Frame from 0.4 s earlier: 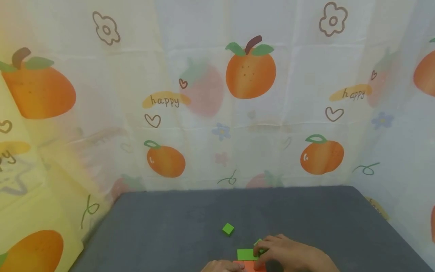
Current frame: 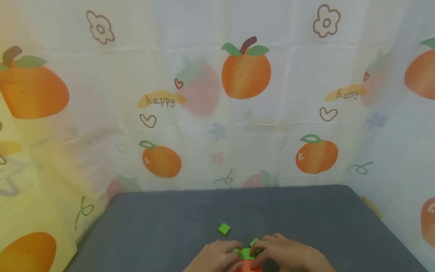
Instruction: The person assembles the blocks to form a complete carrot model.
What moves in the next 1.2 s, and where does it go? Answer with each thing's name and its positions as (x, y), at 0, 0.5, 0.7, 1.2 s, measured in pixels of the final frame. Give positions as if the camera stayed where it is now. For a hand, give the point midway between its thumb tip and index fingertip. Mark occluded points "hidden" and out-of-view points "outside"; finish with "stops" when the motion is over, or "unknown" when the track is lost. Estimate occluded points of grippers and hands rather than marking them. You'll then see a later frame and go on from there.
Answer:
small green square block: (224, 228) (219, 228) (219, 228) (228, 244)
left hand: (237, 259) (213, 225) (217, 227) (226, 244)

